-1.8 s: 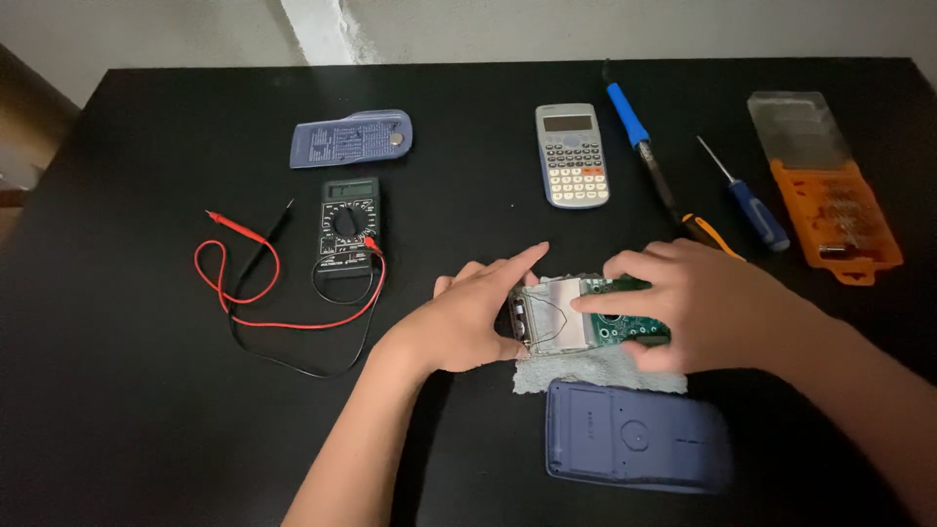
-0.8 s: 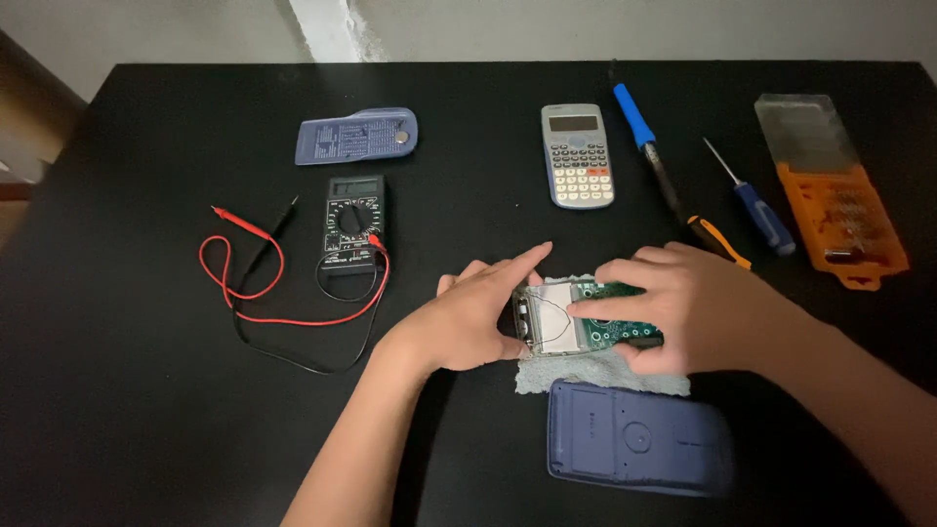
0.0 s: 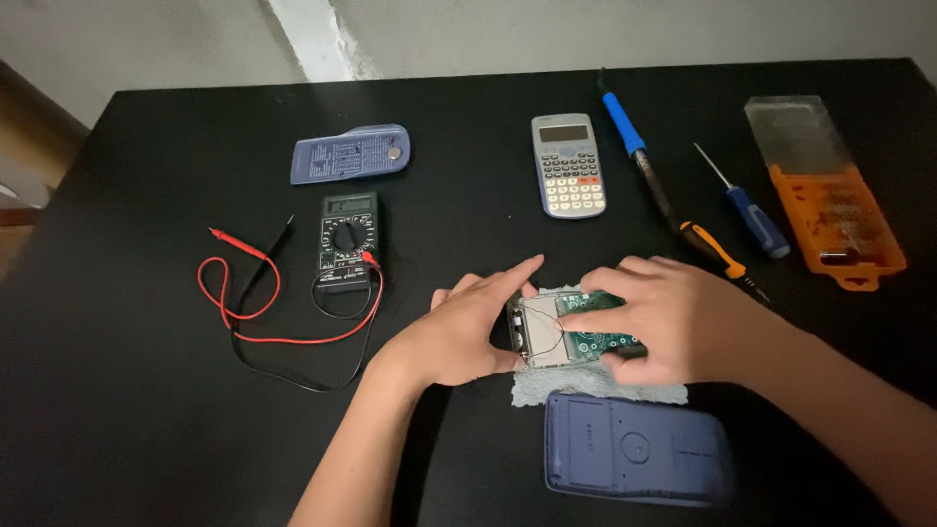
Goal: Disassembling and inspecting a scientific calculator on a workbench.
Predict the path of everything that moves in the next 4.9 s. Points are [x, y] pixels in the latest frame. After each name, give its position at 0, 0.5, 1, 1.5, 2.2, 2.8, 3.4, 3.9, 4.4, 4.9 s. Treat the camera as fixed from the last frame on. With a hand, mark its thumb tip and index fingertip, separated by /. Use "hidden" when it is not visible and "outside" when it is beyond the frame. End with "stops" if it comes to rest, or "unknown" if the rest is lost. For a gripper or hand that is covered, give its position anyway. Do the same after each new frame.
blue calculator back cover: [637, 448] [637, 448] [637, 448] [637, 448] [637, 448] [637, 448] [637, 448] [637, 448] [636, 450] [667, 426]
right hand: [616, 358]/[569, 327] [620, 362]/[601, 322] [656, 361]/[625, 299] [655, 369]/[628, 288] [596, 390]/[561, 330] [620, 368]/[584, 291] [701, 346]/[652, 308] [697, 361]/[651, 331] [654, 520]/[616, 436] [680, 393]/[640, 364]

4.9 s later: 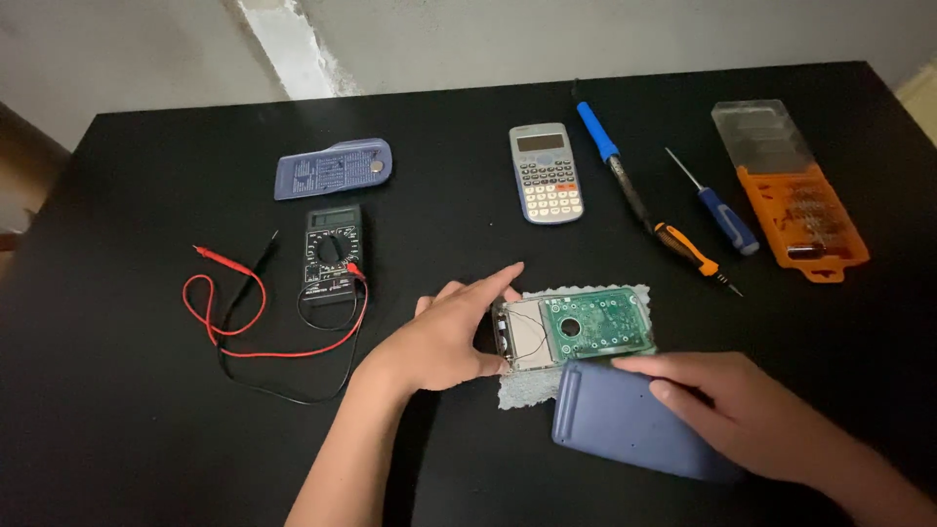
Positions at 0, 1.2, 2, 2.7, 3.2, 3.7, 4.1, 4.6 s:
opened calculator with green circuit board: [574, 328] [572, 327] [550, 366] hidden hidden hidden hidden hidden
blue calculator back cover: [647, 422] [671, 284] [562, 324] [567, 326] [570, 332] [581, 331] [586, 329] [581, 310]
gray and pink cleaning cloth: [539, 386] [539, 386] [539, 386] [539, 386] [539, 386] [539, 386] [577, 390] [581, 375]
left hand: [495, 375]/[516, 274] [495, 377]/[513, 267] [499, 376]/[493, 253] [491, 370]/[500, 251] [511, 377]/[517, 283] [545, 380]/[534, 298] [569, 376]/[585, 311] [564, 349]/[596, 314]
right hand: [657, 388]/[620, 362] [690, 232]/[638, 260] [582, 363]/[555, 313] [586, 359]/[560, 318] [585, 369]/[563, 326] [632, 378]/[610, 300] [607, 418]/[588, 386] [604, 431]/[582, 417]

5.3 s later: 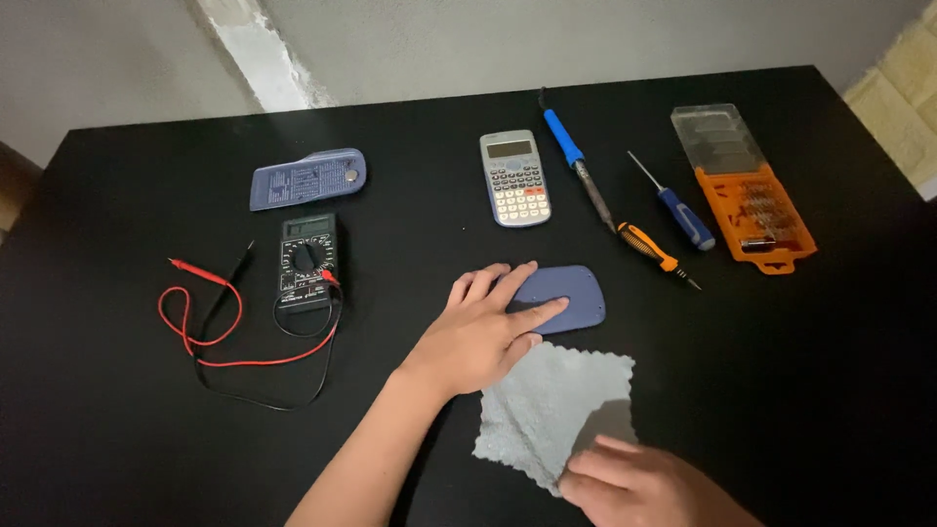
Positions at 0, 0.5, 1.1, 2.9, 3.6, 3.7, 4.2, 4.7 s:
gray and pink cleaning cloth: [556, 408] [547, 449] [560, 454] [459, 423] [416, 241] [421, 237] [408, 248] [408, 248]
left hand: [527, 340]/[559, 303] [537, 366]/[540, 291] [475, 433]/[472, 397] [484, 453]/[479, 471] [448, 315]/[401, 266] [456, 306]/[412, 261] [513, 329]/[521, 281] [514, 320]/[507, 268]
right hand: [576, 498]/[581, 504] [592, 508]/[579, 482] [629, 423]/[614, 384] [470, 402]/[432, 380] [426, 198]/[426, 173] [435, 192]/[429, 159] [566, 320]/[548, 287] [568, 319]/[562, 268]

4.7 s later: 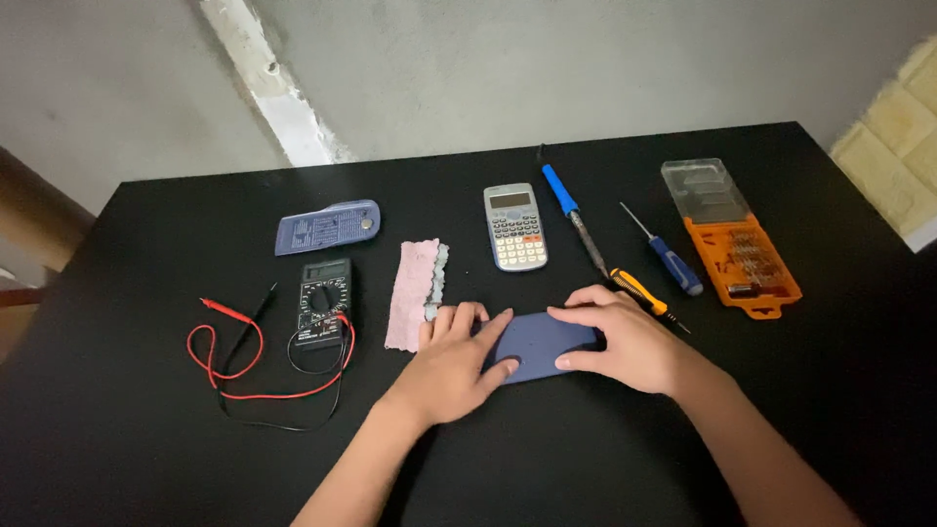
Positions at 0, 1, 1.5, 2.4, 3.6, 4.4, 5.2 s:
blue calculator back cover: [534, 347] [533, 379] [533, 380] [522, 378] stops
blue printed slide cover with coin battery: [328, 228] [328, 228] [328, 228] [328, 228] [349, 214] [416, 213] [461, 252]
left hand: [512, 368]/[506, 316] [518, 414]/[509, 341] [525, 423]/[502, 343] [474, 374]/[464, 331] [464, 351]/[440, 308] [466, 348]/[430, 314] [449, 346]/[404, 318]
right hand: [563, 367]/[559, 317] [587, 426]/[574, 355] [585, 419]/[575, 342] [474, 282]/[467, 220] [396, 236]/[381, 169] [461, 239]/[449, 167] [514, 278]/[494, 202]

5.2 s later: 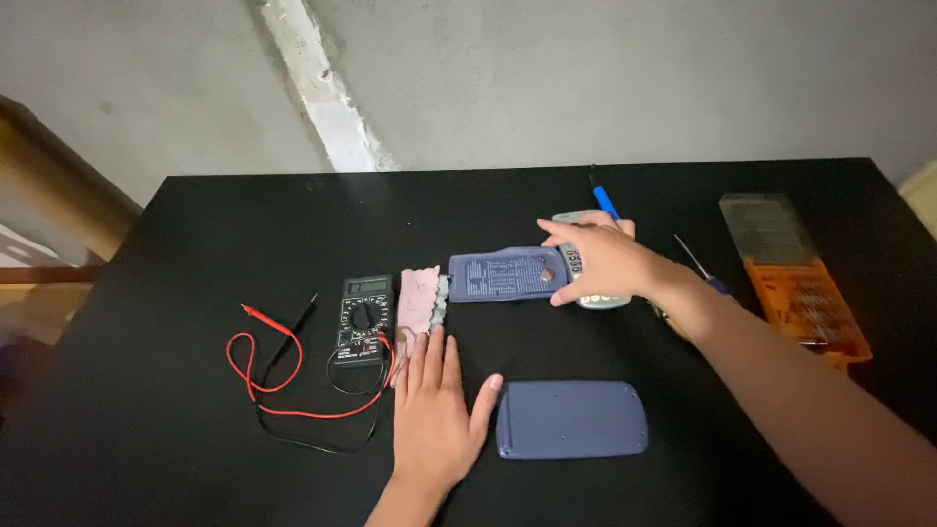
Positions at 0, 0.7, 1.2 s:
blue printed slide cover with coin battery: [508, 275] [549, 332] [549, 334]
gray scientific calculator: [589, 266] [600, 248] [596, 251]
right hand: [562, 306]/[545, 225] [614, 370]/[585, 281] [709, 281]/[728, 256]

